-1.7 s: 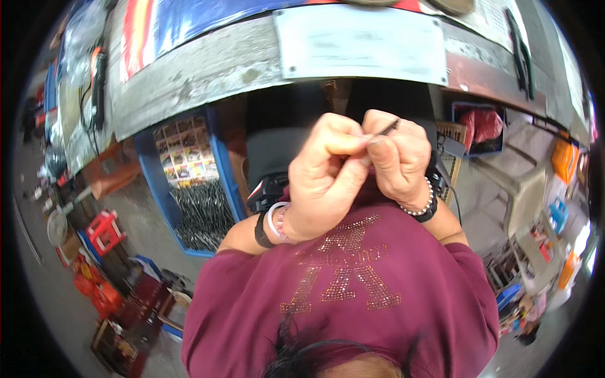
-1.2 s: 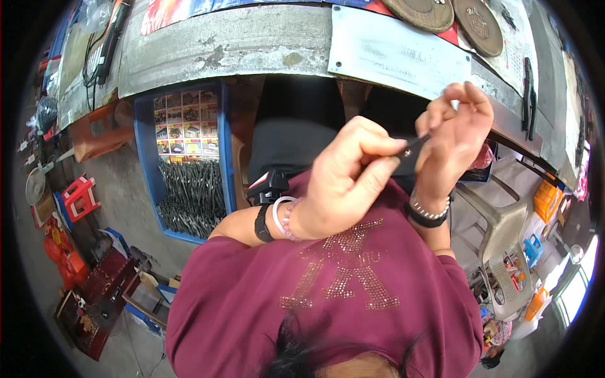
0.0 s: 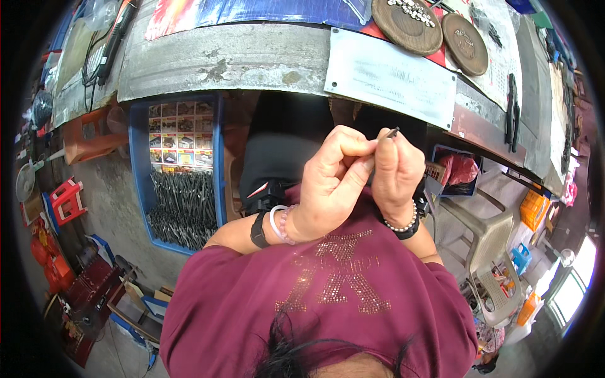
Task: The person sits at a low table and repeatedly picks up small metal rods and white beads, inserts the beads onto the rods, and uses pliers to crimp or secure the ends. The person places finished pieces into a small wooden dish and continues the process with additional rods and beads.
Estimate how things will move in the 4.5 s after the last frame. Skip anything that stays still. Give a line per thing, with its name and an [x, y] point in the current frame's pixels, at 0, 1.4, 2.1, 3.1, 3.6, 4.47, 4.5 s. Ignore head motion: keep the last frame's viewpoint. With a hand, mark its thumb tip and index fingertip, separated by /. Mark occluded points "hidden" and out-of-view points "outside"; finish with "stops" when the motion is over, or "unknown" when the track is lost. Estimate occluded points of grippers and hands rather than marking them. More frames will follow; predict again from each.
black-handled pliers: [512, 111] [492, 152] [388, 176] [380, 179] [381, 178] [511, 115] [514, 111]
thin black rod with hinge tip: [379, 141] [375, 131] [357, 139] [350, 145] [349, 150] [358, 142] [359, 143]
left hand: [369, 161]/[376, 150] [367, 132]/[376, 139] [351, 138]/[352, 144] [346, 144]/[343, 150] [346, 150]/[342, 156] [351, 143]/[356, 138] [351, 144]/[358, 139]
right hand: [365, 148]/[374, 154] [498, 180]/[479, 187] [386, 215]/[390, 182] [379, 229]/[377, 196] [381, 213]/[381, 186] [492, 133]/[499, 132] [498, 123]/[506, 125]

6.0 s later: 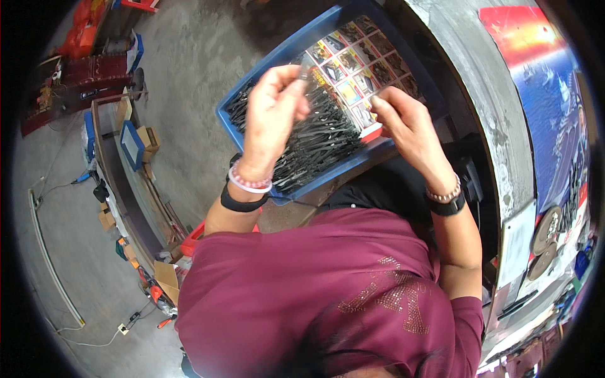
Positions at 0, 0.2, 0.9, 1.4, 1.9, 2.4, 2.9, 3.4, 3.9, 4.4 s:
thin black rod with hinge tip: [302, 76] [273, 78] [284, 80] [290, 81] hidden hidden hidden hidden hidden hidden
left hand: [301, 82]/[306, 72] [274, 82]/[278, 73] [226, 49]/[229, 42] [288, 78]/[289, 72] [282, 77]/[285, 66] [400, 60]/[404, 49] [512, 177]/[518, 165] [562, 180]/[565, 180] [566, 137]/[566, 132] [569, 144]/[571, 140]
right hand: [375, 102]/[377, 110] [344, 96]/[353, 101] [354, 113]/[364, 121] [332, 105]/[343, 106] [313, 106]/[316, 106] [366, 62]/[367, 67] [469, 162]/[462, 148] [447, 239]/[442, 236] [452, 237]/[444, 233] [454, 251]/[445, 247]

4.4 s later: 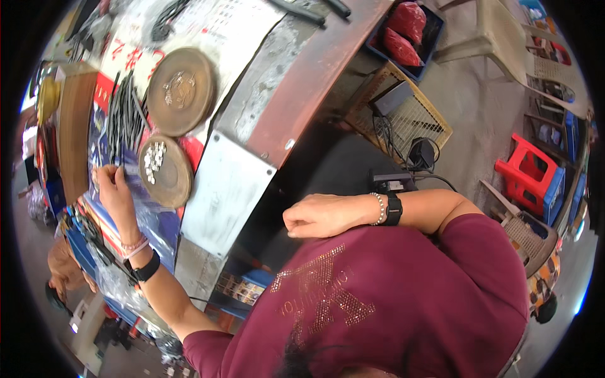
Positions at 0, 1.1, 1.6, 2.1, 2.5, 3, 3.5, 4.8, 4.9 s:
thin black rod: [115, 160] [243, 229] [230, 241] [252, 240] [229, 252] [243, 248] [245, 258] [273, 249] [275, 249]
tiny metal spring: hidden hidden hidden hidden hidden hidden hidden [252, 215] [268, 236]
left hand: [118, 168]/[114, 169] [243, 242]/[232, 233] [232, 253]/[222, 240] [258, 249]/[251, 244] [236, 265]/[230, 246] [247, 259]/[245, 241] [247, 268]/[246, 250] [265, 251]/[277, 243] [266, 250]/[278, 244]
right hand: [294, 235]/[302, 231] [240, 215]/[243, 209] [233, 235]/[227, 222] [223, 212]/[223, 201] [192, 68]/[188, 51] [188, 59]/[190, 44] [191, 54]/[194, 46] [256, 214]/[245, 209] [269, 234]/[262, 228]

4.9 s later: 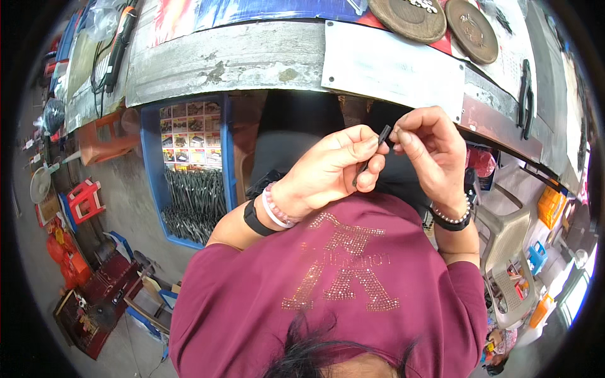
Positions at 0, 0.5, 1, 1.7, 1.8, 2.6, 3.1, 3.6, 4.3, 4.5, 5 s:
thin black rod: [375, 146] [375, 150] [380, 149] [382, 154] [382, 153] [384, 147] [377, 164] [373, 156] [363, 152] [365, 151] [366, 162]
tiny metal spring: [395, 133] [390, 134] [387, 144] [387, 149] [387, 149] hidden hidden hidden hidden hidden hidden
small black hinge piece: hidden hidden hidden hidden hidden hidden hidden hidden [497, 20] [495, 24] [484, 71]
left hand: [372, 137]/[382, 148] [372, 139]/[377, 148] [375, 151]/[373, 158] [376, 154]/[375, 162] [376, 153]/[374, 162] [378, 149]/[374, 158] [371, 162]/[381, 163] [370, 161]/[378, 155] [358, 157]/[369, 152] [362, 153]/[370, 151] [359, 164]/[370, 162]
right hand: [403, 134]/[406, 124] [391, 139]/[400, 130] [391, 144]/[400, 130] [387, 150]/[393, 148] [387, 150]/[393, 148] [385, 146]/[391, 145] [385, 164]/[377, 157] [468, 96]/[464, 88] [504, 27]/[502, 25] [500, 28]/[500, 27] [515, 33]/[516, 34]

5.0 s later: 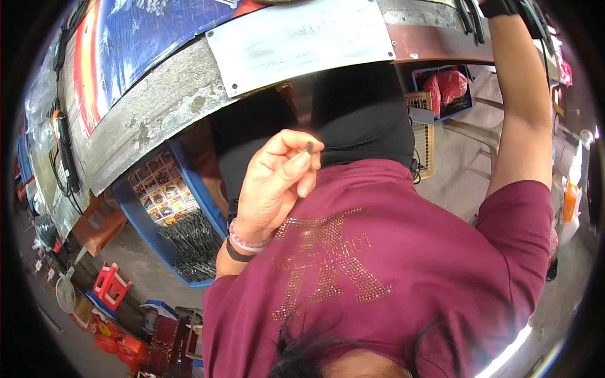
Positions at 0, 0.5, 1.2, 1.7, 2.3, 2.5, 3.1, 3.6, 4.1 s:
black-handled pliers: [470, 17] [470, 17] [470, 17] [470, 17] [470, 17] [470, 17] [470, 17] [470, 17] outside
thin black rod: [309, 148] [348, 139] [346, 150] [351, 164] [350, 166] [344, 156] [347, 167] [324, 147] [162, 75]
small black hinge piece: outside [396, 110] [359, 139] [360, 159] [356, 161] [357, 140] [354, 160] [333, 130] [152, 58]
left hand: [302, 154]/[315, 145] [343, 144]/[352, 137] [343, 155]/[355, 149] [350, 168]/[358, 166] [353, 170]/[355, 171] [345, 162]/[347, 161] [345, 177]/[353, 169] [319, 159]/[322, 147] [166, 92]/[167, 74]
right hand: outside [389, 119]/[386, 107] [365, 140]/[361, 132] [373, 161]/[369, 153] [366, 164]/[363, 154] [369, 121]/[367, 134] [342, 140]/[359, 165] [437, 31]/[433, 31] outside

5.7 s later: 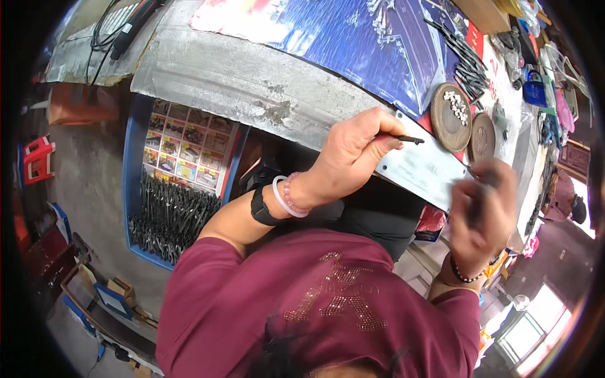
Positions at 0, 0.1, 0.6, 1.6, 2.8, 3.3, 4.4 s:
black-handled pliers: [477, 197] [444, 159] [501, 188] [497, 195] [497, 195] [497, 195] hidden
thin black rod: [396, 137] [395, 138] [394, 153] [378, 205] [383, 203] [389, 216] [407, 210]
small black hinge piece: [414, 141] [411, 141] [403, 143] [389, 194] [392, 194] [401, 205] [413, 201]
small white bead: hidden hidden hidden [462, 122] [434, 183] [389, 226] [419, 222]
left hand: [389, 142]/[399, 139] [389, 139]/[399, 136] [389, 164]/[393, 158] [372, 215]/[376, 209] [376, 212]/[380, 206] [384, 223]/[389, 212] [395, 225]/[408, 211]
right hand: [443, 189]/[459, 187] [436, 186]/[448, 180] [486, 193]/[490, 197] [464, 137]/[466, 126] [435, 186]/[443, 183] [390, 233]/[398, 231] [415, 230]/[417, 225]

